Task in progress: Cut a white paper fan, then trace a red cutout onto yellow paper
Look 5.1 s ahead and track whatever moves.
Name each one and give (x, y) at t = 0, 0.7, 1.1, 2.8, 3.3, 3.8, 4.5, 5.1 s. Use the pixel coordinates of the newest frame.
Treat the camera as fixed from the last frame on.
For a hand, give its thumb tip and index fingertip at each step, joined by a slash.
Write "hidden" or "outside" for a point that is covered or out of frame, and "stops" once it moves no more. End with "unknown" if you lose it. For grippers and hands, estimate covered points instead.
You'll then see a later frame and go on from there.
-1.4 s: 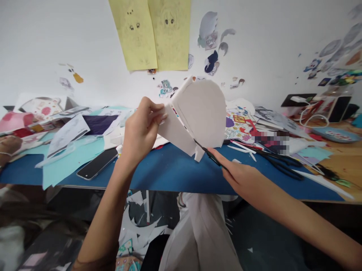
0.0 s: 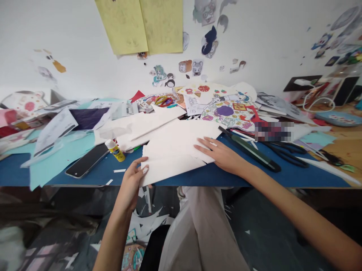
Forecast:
white fan-shaped paper board: (178, 145) (172, 140) (177, 145) (190, 148) (190, 146) stops
dark green utility knife: (252, 151) (252, 151) (246, 150) hidden (233, 178) stops
white paper offcut strip: (170, 168) (170, 171) (171, 178) (189, 202) stops
left hand: (154, 166)/(149, 159) (149, 171)/(139, 161) (153, 174)/(142, 169) (222, 155)/(226, 154) stops
right hand: (219, 154)/(197, 146) (215, 150)/(202, 142) (228, 144)/(230, 131) unknown

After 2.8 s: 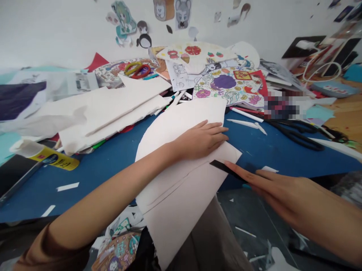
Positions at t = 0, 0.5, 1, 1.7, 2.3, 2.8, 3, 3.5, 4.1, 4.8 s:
white fan-shaped paper board: (178, 135) (178, 133) (177, 132) (177, 130) stops
dark green utility knife: hidden (238, 175) (239, 175) (237, 173) (239, 174) (239, 173) (241, 175) (239, 177) (261, 196) (236, 178)
white paper offcut strip: (181, 211) (180, 208) (180, 208) (181, 207) stops

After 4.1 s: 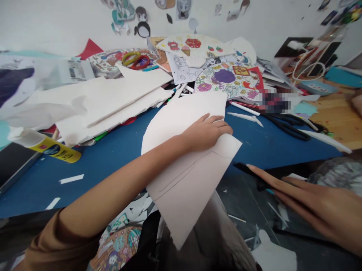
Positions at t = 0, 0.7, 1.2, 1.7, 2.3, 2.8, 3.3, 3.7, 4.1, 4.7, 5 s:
white fan-shaped paper board: (181, 122) (180, 120) (181, 120) (178, 122) (175, 142) (175, 141) (174, 140) (175, 141) (176, 141) (174, 133) (181, 115)
dark green utility knife: (261, 181) (240, 165) (241, 165) (298, 145) (293, 136) stops
white paper offcut strip: (188, 194) (188, 194) (189, 194) (186, 188) (143, 215) (150, 216) (164, 253) hidden hidden hidden hidden
left hand: (213, 131)/(230, 134) (212, 131)/(230, 134) (213, 131)/(229, 134) (223, 128)/(226, 128) (191, 192)/(195, 172) (198, 191)/(194, 173) (194, 227)/(197, 221) (166, 216)/(171, 203) (202, 185)/(206, 174) (199, 217)/(200, 213) (194, 216)/(179, 193)
right hand: (281, 187)/(254, 166) (252, 172)/(226, 152) (254, 170)/(225, 153) (290, 159)/(274, 131) (207, 164)/(192, 146) (207, 162)/(192, 145) (208, 163)/(192, 145) (224, 149)/(212, 126) (222, 164)/(211, 143) (229, 184)/(207, 168) (227, 187)/(201, 163)

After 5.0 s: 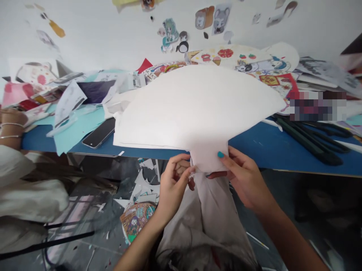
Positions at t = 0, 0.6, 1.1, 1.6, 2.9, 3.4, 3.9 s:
white fan-shaped paper board: (197, 111) (204, 106) (202, 110) (211, 105) (255, 181) (228, 200) (203, 90)
left hand: (193, 166)/(189, 159) (182, 162)/(189, 160) (178, 171)/(182, 179) (179, 173)/(185, 178) (164, 102)/(158, 108) (187, 145)/(185, 143) (163, 124)/(171, 114)
right hand: (215, 153)/(207, 145) (214, 158)/(214, 144) (218, 154)/(211, 144) (225, 150)/(221, 129) unknown

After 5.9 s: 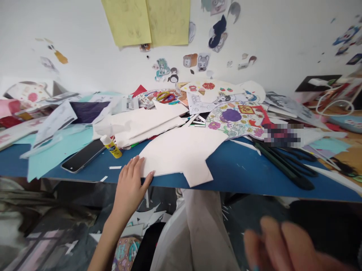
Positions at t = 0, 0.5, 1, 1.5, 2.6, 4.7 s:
white fan-shaped paper board: (182, 151) (206, 173) (204, 175) stops
colorful decorated fan with purple center: (234, 118) (234, 118) (240, 115) (180, 52) (198, 82) (204, 92)
left hand: (153, 171)/(144, 157) (155, 187)/(164, 171) (216, 128)/(213, 129) (170, 93)/(170, 99) (174, 101)/(177, 103) (180, 103)/(183, 105)

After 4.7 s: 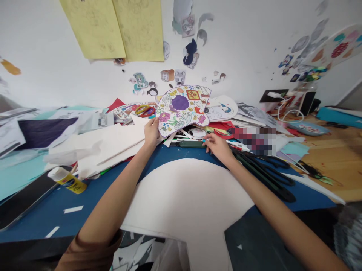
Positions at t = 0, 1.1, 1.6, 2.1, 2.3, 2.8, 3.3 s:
white fan-shaped paper board: (188, 199) (185, 198) (175, 181) (172, 175) (169, 175) (174, 175) (178, 175)
dark green utility knife: (270, 181) (270, 181) (253, 169) (252, 160) (214, 181) (185, 203) (192, 202)
colorful decorated fan with purple center: (182, 106) (192, 113) stops
left hand: (158, 118)/(162, 120) outside/(223, 244) (170, 245)/(176, 223) (181, 232)/(184, 217) (182, 230)/(184, 215) (180, 231)/(183, 219) (180, 230)/(183, 219)
right hand: (202, 139)/(202, 139) (205, 133)/(206, 135) (254, 176)/(255, 171) (249, 167)/(249, 162) (220, 188)/(208, 168) (211, 200)/(174, 197) (220, 204)/(176, 201)

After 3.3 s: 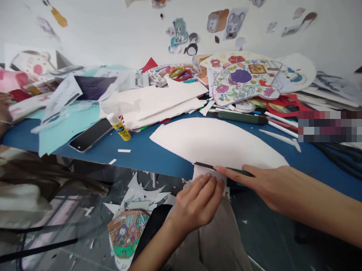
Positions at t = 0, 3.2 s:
white fan-shaped paper board: (218, 145) (240, 156)
dark green utility knife: (233, 172) (278, 208)
left hand: (217, 191)/(223, 183) (240, 196)/(243, 189)
right hand: (263, 182)/(215, 167) (315, 233)/(279, 200)

